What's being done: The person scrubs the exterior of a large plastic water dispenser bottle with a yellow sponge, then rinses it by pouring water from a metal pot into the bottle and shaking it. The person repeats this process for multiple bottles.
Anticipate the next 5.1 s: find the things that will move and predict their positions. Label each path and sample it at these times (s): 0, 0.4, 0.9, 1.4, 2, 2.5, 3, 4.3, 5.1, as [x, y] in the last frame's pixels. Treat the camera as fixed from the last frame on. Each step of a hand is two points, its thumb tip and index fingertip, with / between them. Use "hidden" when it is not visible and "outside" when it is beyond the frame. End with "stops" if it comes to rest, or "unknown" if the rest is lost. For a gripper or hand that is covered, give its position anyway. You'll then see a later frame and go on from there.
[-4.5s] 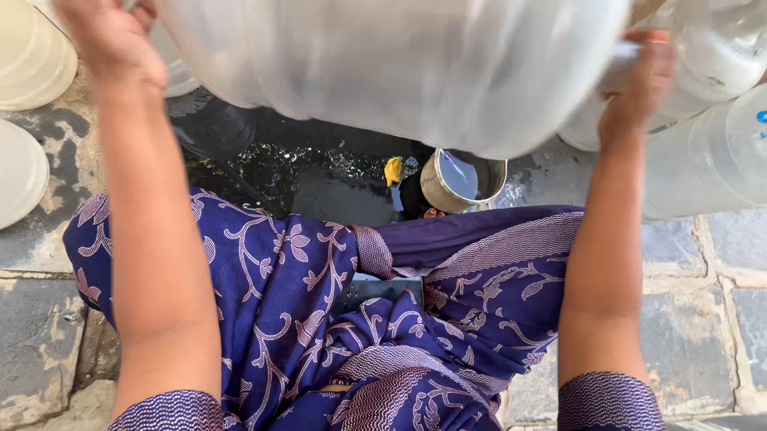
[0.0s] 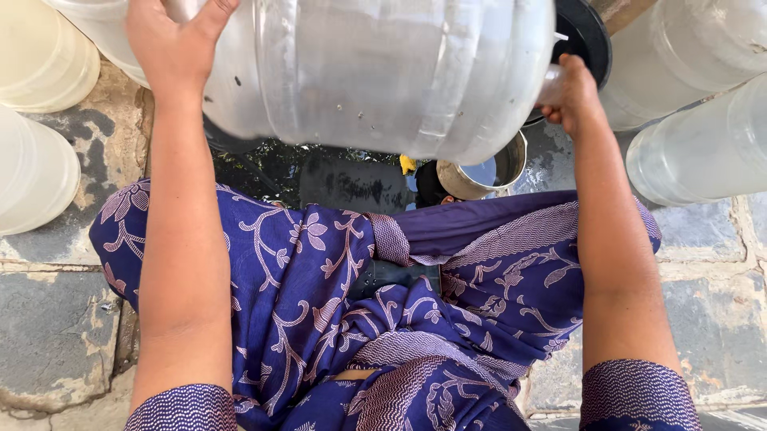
large clear plastic water bottle: [372, 66] [385, 41] [384, 46] [380, 47] [374, 56] [371, 56] [371, 62] stops
left hand: outside outside outside outside/[209, 3] outside/[210, 11] outside/[211, 11] [241, 0]/[213, 15] [233, 2]/[199, 4] outside/[199, 6]
right hand: [564, 56]/[540, 79] [592, 38]/[561, 58] [577, 50]/[556, 67] [568, 56]/[546, 75] [560, 61]/[540, 81] [557, 63]/[538, 83] [557, 64]/[536, 82] [552, 63]/[530, 84] [551, 59]/[531, 85]

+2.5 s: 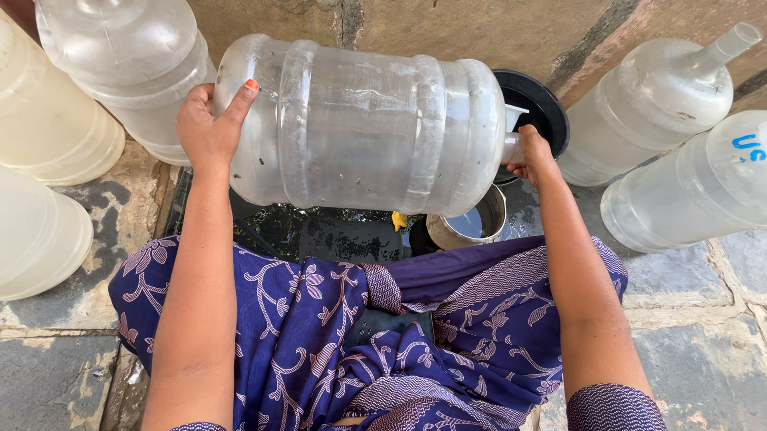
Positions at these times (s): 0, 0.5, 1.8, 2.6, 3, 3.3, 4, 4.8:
left hand: [255, 87]/[229, 96] [255, 89]/[231, 100] [248, 90]/[220, 92] [251, 87]/[220, 93] [247, 84]/[215, 87] [249, 85]/[215, 91] [257, 87]/[192, 71] [185, 78]/[177, 47]

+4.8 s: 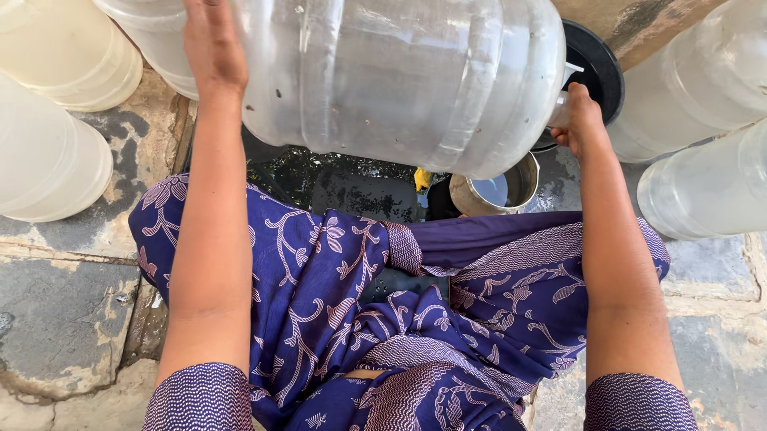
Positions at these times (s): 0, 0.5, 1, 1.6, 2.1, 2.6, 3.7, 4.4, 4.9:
large clear plastic water bottle: [398, 69] [414, 80] [410, 87] [415, 81] [429, 67] [422, 67] [433, 108] [439, 122] [449, 123]
left hand: [209, 4]/outside [259, 7]/[241, 1] [306, 49]/[214, 4] [278, 13]/outside [248, 11]/outside [315, 33]/[286, 15] [360, 59]/[339, 54] [372, 69]/[339, 75] [378, 71]/[348, 80]
right hand: [574, 84]/[557, 104] [585, 86]/[567, 108] [585, 89]/[568, 110] [594, 91]/[576, 110] [616, 86]/[591, 93] [588, 101]/[568, 115] [591, 132]/[586, 152] [595, 85]/[665, 51] [430, 45]/outside

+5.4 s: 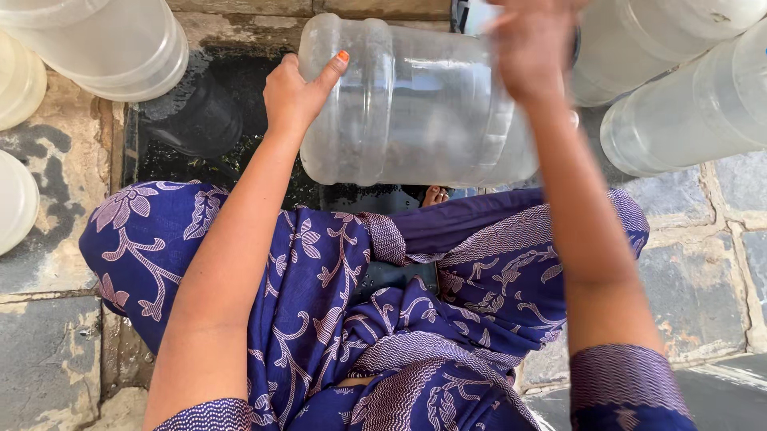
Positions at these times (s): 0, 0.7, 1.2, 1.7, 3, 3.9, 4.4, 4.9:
large clear plastic water bottle: [422, 103] [412, 105] [404, 105] [366, 49] [348, 68] [352, 69] [348, 77] [346, 75]
left hand: [347, 61]/[311, 71] [332, 57]/[302, 62] [330, 57]/[304, 69] outside [189, 3]/outside [184, 5]/outside [151, 20]/[151, 42] [152, 24]/[140, 43]
right hand: [498, 25]/[494, 16] [546, 98]/[555, 109] [555, 103]/[553, 109] [554, 72]/[519, 96] [533, 46]/[511, 69] [524, 55]/[506, 78] [528, 60]/[511, 74] [531, 56]/[512, 77]

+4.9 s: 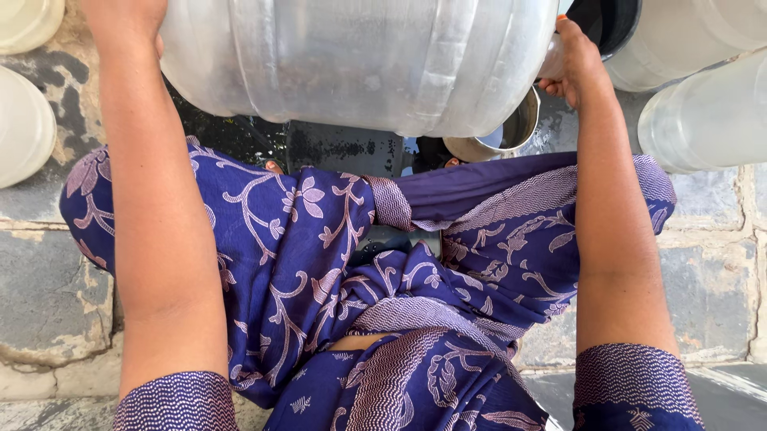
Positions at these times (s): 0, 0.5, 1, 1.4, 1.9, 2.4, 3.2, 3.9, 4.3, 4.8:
large clear plastic water bottle: [357, 34] outside outside outside outside outside outside [374, 5] [362, 10] [351, 5]
right hand: [565, 21]/[542, 45] outside [587, 20]/[555, 21] [595, 22]/[567, 18] [632, 18]/[606, 3] outside outside [587, 10]/[542, 35] [587, 4]/[548, 27] [577, 11]/[542, 41]

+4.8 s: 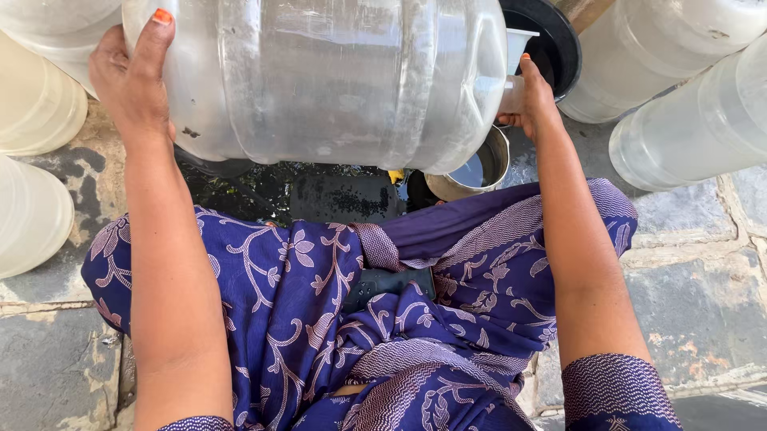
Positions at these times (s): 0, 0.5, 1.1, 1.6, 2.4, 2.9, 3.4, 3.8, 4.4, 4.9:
large clear plastic water bottle: [324, 69] [327, 69] [331, 71] [330, 73] [327, 76] [329, 79] [322, 91] [334, 29] [340, 72] [328, 64]
left hand: [160, 24]/[160, 34] [167, 24]/[164, 26] [171, 27]/[169, 34] [172, 29]/[171, 36] [167, 35]/[166, 38] [170, 34]/[171, 43] [181, 38]/[166, 51] [154, 41]/outside [219, 38]/[176, 41] [197, 29]/[153, 23]
right hand: [527, 55]/[502, 82] [530, 52]/[508, 77] [526, 59]/[508, 73] [522, 61]/[506, 76] [516, 61]/[501, 82] [519, 60]/[502, 80] [506, 70]/[496, 94] [568, 26]/[560, 28] [517, 65]/[505, 82] [515, 62]/[500, 73]

